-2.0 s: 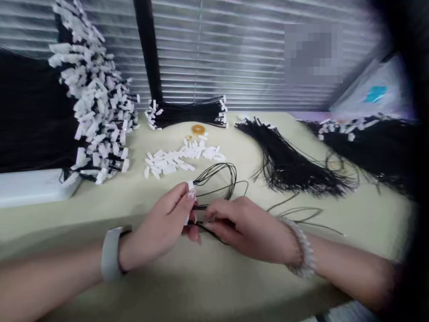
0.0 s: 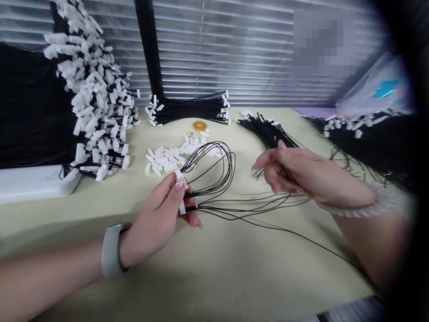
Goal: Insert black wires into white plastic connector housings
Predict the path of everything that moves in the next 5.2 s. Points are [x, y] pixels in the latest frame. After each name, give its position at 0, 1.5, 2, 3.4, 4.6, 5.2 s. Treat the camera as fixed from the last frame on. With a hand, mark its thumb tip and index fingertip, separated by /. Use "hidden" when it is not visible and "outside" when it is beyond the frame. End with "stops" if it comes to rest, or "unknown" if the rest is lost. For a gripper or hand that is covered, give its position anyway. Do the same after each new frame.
black wire harness with white connectors: [206, 183] [216, 205] [216, 205] [218, 206] [217, 207] [209, 187]
left hand: [185, 180]/[190, 190] [203, 194]/[203, 208] [203, 193]/[202, 210] [206, 195]/[203, 212] [208, 198]/[205, 216] [190, 181]/[191, 194]
right hand: [275, 149]/[255, 167] [226, 203]/[223, 209] [227, 204]/[222, 207] [232, 205]/[231, 210] [230, 209]/[231, 216] [252, 185]/[268, 193]

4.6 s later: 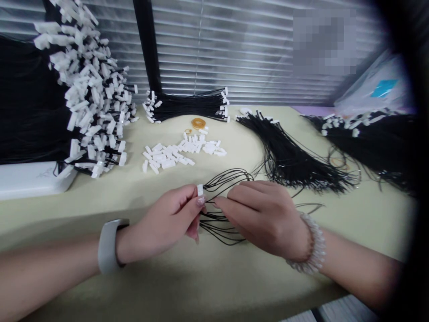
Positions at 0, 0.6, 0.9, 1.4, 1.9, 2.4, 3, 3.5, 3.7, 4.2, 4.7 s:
black wire harness with white connectors: [214, 205] [206, 184] [206, 183] [211, 189] [211, 187] [204, 181] [206, 182] [210, 190] [213, 200] stops
left hand: [206, 196]/[202, 213] [187, 178]/[189, 191] [186, 181]/[189, 193] [192, 192]/[195, 201] [190, 187]/[190, 198] [186, 178]/[188, 190] [187, 178]/[188, 191] [191, 181]/[192, 195] [195, 186]/[198, 202] [198, 190]/[198, 207] [199, 192]/[198, 209]
right hand: [228, 207]/[228, 213] [250, 183]/[266, 191] [230, 218]/[242, 234] [213, 221]/[222, 238] [229, 208]/[226, 216] [274, 146]/[272, 143] [316, 120]/[327, 102] [239, 191]/[236, 188] [230, 202]/[221, 204] [229, 201]/[226, 209] [230, 204]/[221, 205]

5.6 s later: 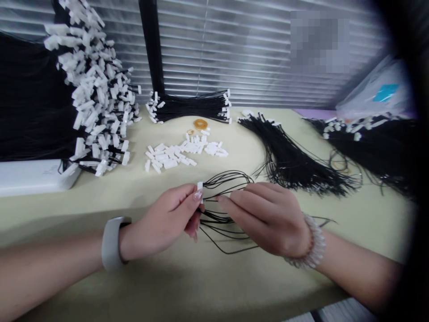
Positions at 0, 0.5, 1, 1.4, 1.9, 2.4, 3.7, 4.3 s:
black wire harness with white connectors: [216, 207] [216, 206] [215, 206] [215, 206] [216, 206] [216, 206] [210, 183] [208, 184]
left hand: [202, 190]/[200, 210] [201, 188]/[199, 207] [201, 189]/[200, 207] [201, 189]/[200, 209] [204, 191]/[201, 210] [204, 192]/[202, 210] [192, 179]/[193, 194] [190, 177]/[192, 190]
right hand: [232, 208]/[224, 205] [231, 208]/[228, 207] [231, 206]/[228, 207] [230, 209]/[231, 213] [230, 207]/[227, 210] [232, 206]/[230, 209] [228, 207]/[250, 218] [219, 225]/[233, 236]

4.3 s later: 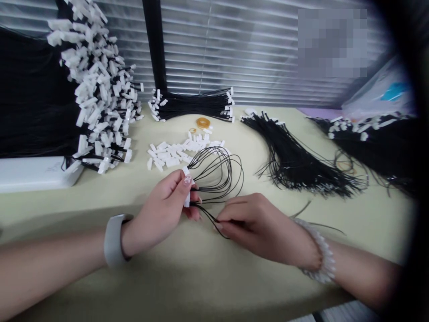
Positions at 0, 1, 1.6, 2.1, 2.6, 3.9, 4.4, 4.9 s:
black wire harness with white connectors: [211, 182] [215, 187] [211, 188] [219, 194] [218, 194] [219, 201] [219, 202] [218, 198]
left hand: [192, 176]/[194, 189] [201, 189]/[201, 203] [195, 180]/[196, 194] [202, 188]/[202, 203] [201, 187]/[202, 202] [210, 197]/[207, 215] [212, 199]/[207, 216] [206, 189]/[204, 204]
right hand: [222, 224]/[236, 236] [225, 223]/[226, 233] [321, 130]/[321, 115] [237, 194]/[239, 202] [247, 190]/[253, 201] [235, 209]/[228, 216] [226, 208]/[229, 211] [231, 191]/[234, 194]

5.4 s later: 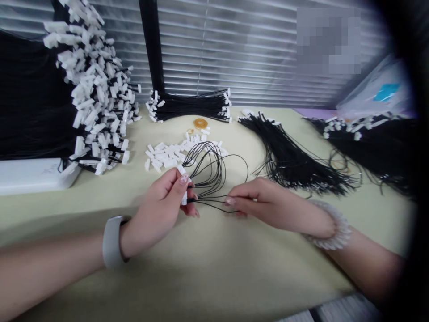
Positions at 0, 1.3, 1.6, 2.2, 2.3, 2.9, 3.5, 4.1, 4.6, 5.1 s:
black wire harness with white connectors: [206, 177] [203, 174] [209, 180] [218, 199] [218, 200] [218, 202] [207, 177] [217, 183] [216, 191] [219, 194]
left hand: [189, 175]/[192, 187] [184, 172]/[187, 183] [190, 176]/[193, 189] [203, 189]/[203, 206] [203, 191]/[203, 207] [208, 197]/[208, 211] [188, 174]/[191, 184] [196, 183]/[196, 196] [200, 187]/[199, 202] [203, 193]/[202, 207]
right hand: [231, 203]/[243, 216] [320, 127]/[305, 134] unknown

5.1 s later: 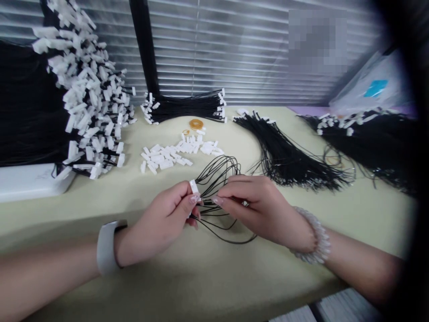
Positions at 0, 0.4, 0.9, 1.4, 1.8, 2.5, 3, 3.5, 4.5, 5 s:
right hand: [220, 200]/[224, 210] [226, 201]/[223, 207] [229, 205]/[230, 211] [227, 204]/[222, 208] [221, 210]/[216, 215] [214, 214]/[217, 216] [212, 214]/[212, 215] [217, 210]/[212, 211] [212, 213]/[212, 213] [212, 209]/[212, 210]

